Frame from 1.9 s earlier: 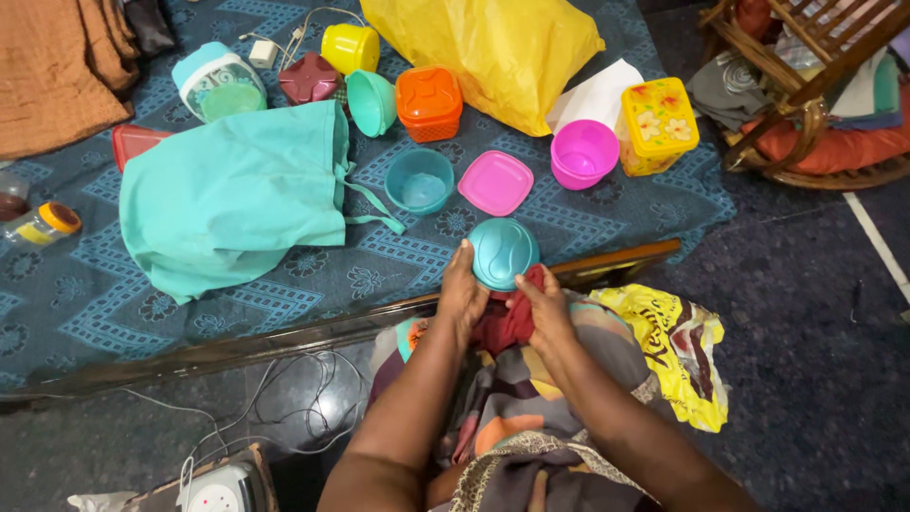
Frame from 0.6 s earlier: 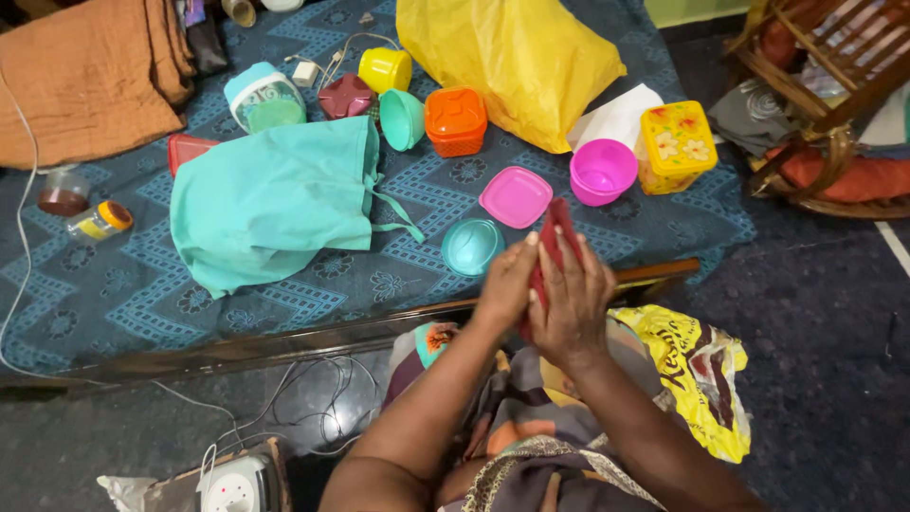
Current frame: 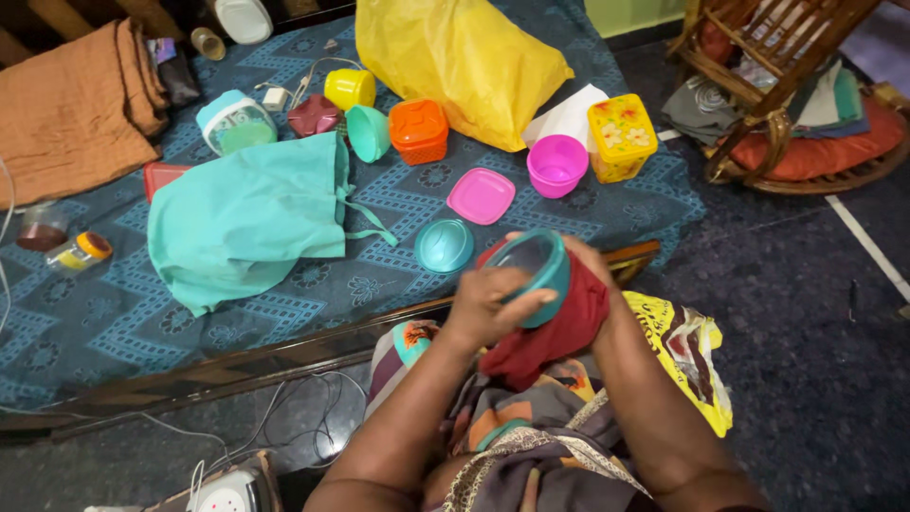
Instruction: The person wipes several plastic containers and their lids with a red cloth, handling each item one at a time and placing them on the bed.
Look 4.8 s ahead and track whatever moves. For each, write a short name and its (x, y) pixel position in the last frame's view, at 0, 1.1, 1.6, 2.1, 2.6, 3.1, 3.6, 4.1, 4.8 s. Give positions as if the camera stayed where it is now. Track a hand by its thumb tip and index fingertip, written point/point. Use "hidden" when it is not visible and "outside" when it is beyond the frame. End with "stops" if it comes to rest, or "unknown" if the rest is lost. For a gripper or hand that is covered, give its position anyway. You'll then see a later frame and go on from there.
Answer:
round teal lid: (444, 246) (444, 246) (444, 246) (444, 246) (447, 241) (449, 237) (435, 224) (496, 212) (499, 213)
translucent teal round container: (529, 276) (498, 298) (523, 312) (518, 303) (455, 256) (521, 223) (509, 231) (508, 248) (504, 251)
red cloth: (555, 327) (518, 248) (559, 364) (541, 362) (530, 326) (519, 299) (535, 312) (524, 313) (526, 314)
left hand: (546, 291)/(525, 288) (459, 287)/(504, 249) (522, 305)/(523, 271) (519, 294)/(518, 265) (436, 255)/(450, 241) (467, 249)/(433, 215) (457, 259)/(425, 210) (510, 259)/(492, 198) (511, 264)/(499, 200)
right hand: (554, 239)/(524, 243) (527, 293)/(512, 267) (513, 335)/(504, 312) (510, 310)/(509, 290) (527, 277)/(529, 275) (521, 263)/(530, 255) (514, 269)/(529, 243) (506, 273)/(529, 230) (507, 277)/(531, 231)

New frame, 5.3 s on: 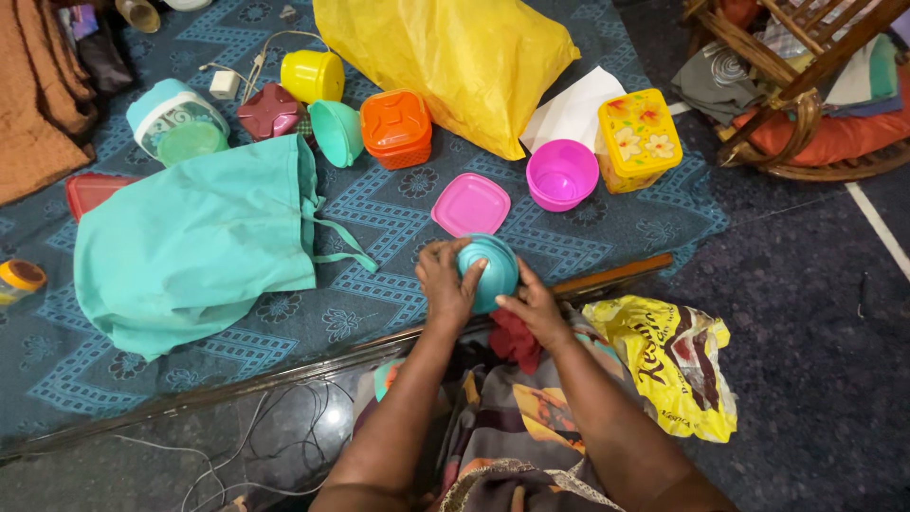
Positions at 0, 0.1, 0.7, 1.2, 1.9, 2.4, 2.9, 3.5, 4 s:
round teal lid: (485, 267) (486, 275) (487, 274) (483, 280) (497, 278) (481, 296) (456, 318) (462, 312) (454, 280)
translucent teal round container: (488, 289) (487, 282) (488, 278) (484, 283) (497, 278) (483, 266) (460, 277) (466, 276) (456, 280)
red cloth: (513, 338) (515, 339) (517, 340) (518, 340) (519, 340) (513, 343) (513, 333) (514, 335) (578, 322)
left hand: (491, 268)/(462, 238) (484, 267)/(458, 238) (461, 260)/(457, 238) (461, 258)/(461, 244) (474, 259)/(476, 242) (483, 311)/(464, 229) (445, 336)/(435, 237) (452, 314)/(441, 238) (420, 248)/(444, 254)
right hand: (497, 301)/(509, 253) (503, 301)/(512, 254) (506, 301)/(521, 246) (507, 298)/(512, 254) (506, 303)/(514, 259) (493, 325)/(515, 239) (480, 357)/(504, 237) (482, 344)/(492, 246) (582, 243)/(640, 203)

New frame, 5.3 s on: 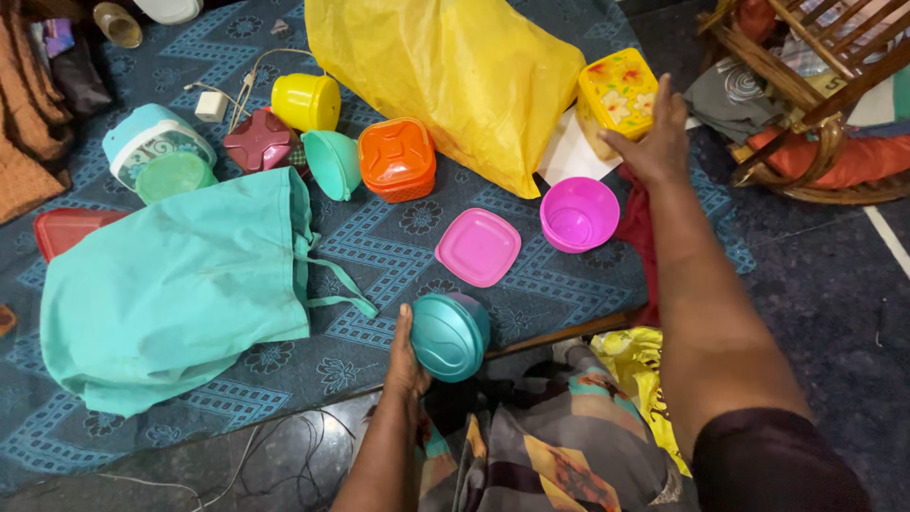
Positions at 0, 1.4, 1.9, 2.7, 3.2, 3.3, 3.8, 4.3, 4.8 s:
round teal lid: (445, 338) (654, 178) (667, 189) stops
translucent teal round container: (459, 329) (651, 190) (664, 204) stops
red cloth: (638, 235) (645, 288) (657, 305) (580, 402) (542, 440) (533, 488) (561, 464) (542, 490) outside
mint green bowl with tabs: (331, 164) (331, 164) (327, 159) (393, 265) (561, 386) (538, 406) (512, 438) (546, 427) (490, 460)
left hand: (402, 306)/(436, 306) (544, 234)/(566, 204) (354, 204)/(321, 177) (358, 277)/(370, 268) (497, 410)/(518, 372) (509, 433)/(524, 393) (545, 454)/(543, 421) (508, 505)/(543, 502) (399, 462)/(488, 356)
right hand: (608, 134)/(674, 77) (670, 180)/(671, 172) (722, 240)/(708, 242) (578, 390)/(570, 377) (530, 447)/(541, 408) (570, 405)/(559, 363) (568, 472)/(563, 417) (638, 379)/(578, 326) (597, 483)/(564, 371)

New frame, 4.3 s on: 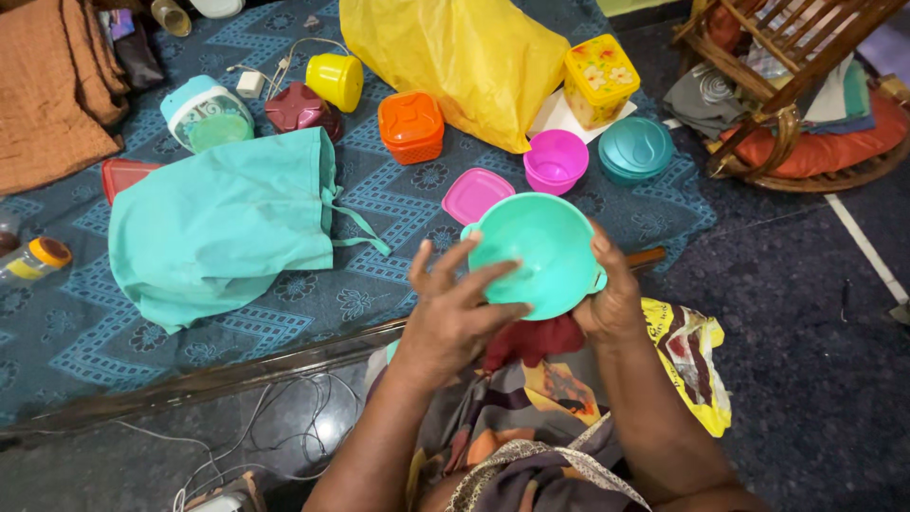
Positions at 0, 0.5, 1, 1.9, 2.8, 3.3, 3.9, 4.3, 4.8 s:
red cloth: (533, 338) (518, 341) (562, 241) hidden (506, 342) (482, 380) (502, 375) (504, 379) (513, 374)
mint green bowl with tabs: (535, 256) (493, 278) (488, 265) (483, 290) (479, 292) (489, 299) (502, 288) stops
left hand: (507, 326)/(532, 305) (427, 291)/(492, 240) (434, 294)/(471, 225) (446, 255)/(484, 246) (461, 259)/(482, 260) (469, 275)/(481, 250) (468, 259)/(484, 246) (481, 276)/(472, 241) (512, 299)/(459, 256)
right hand: (603, 239)/(561, 216) (570, 284)/(549, 230) (547, 274)/(550, 259) (461, 319)/(452, 287) (477, 300)/(472, 283) (475, 312)/(468, 283) (517, 351)/(510, 296) (523, 382)/(512, 340) (545, 331)/(535, 305)

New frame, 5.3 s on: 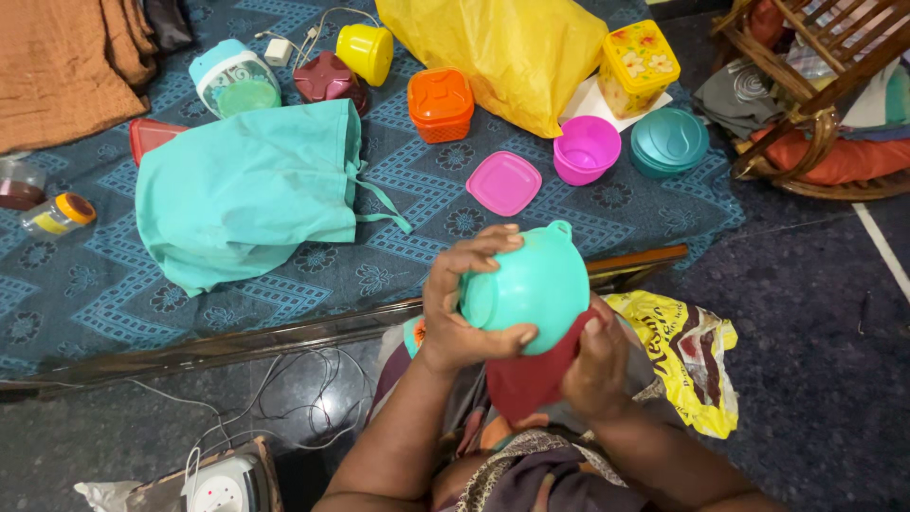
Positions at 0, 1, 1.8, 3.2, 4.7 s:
red cloth: (536, 373) (537, 382) (568, 400) (525, 266) (533, 320)
mint green bowl with tabs: (526, 289) (540, 291) (545, 323) (515, 233) (520, 263)
left hand: (534, 325)/(490, 262) (530, 351)/(511, 228) (513, 394)/(522, 256) (487, 265)/(521, 240) (510, 264)/(526, 262)
right hand: (576, 329)/(576, 300) (602, 351)/(569, 319) (620, 342)/(585, 324) (507, 295)/(507, 254) (544, 255)/(546, 244)

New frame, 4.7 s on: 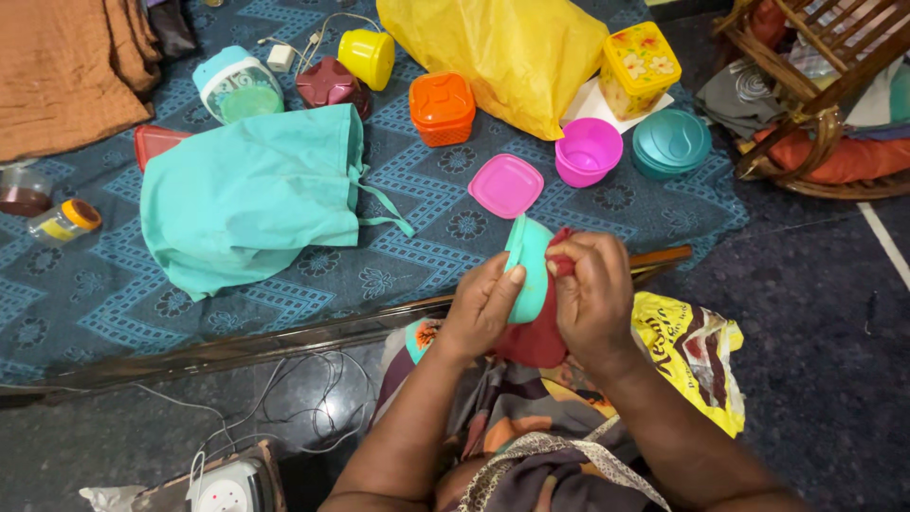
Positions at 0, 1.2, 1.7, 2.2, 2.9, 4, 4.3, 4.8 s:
red cloth: (540, 324) (541, 280) (534, 312) (513, 314) (525, 273) (528, 250) (531, 301) (560, 315)
mint green bowl with tabs: (528, 267) (536, 244) (512, 258) (538, 244) (527, 244) (521, 232) (519, 243) (479, 238)
left hand: (518, 268)/(534, 266) (513, 252)/(530, 247) (501, 250)/(522, 240) (489, 241)/(522, 242) (499, 254)/(538, 236) (479, 259)/(518, 245) (507, 257)/(510, 260) (408, 250)/(440, 233)
right hand: (551, 259)/(554, 248) (536, 296)/(528, 277) (544, 228)/(534, 218) (512, 320)/(499, 306) (530, 277)/(525, 260) (514, 273)/(517, 249) (564, 216)/(541, 203) (630, 232)/(613, 227)

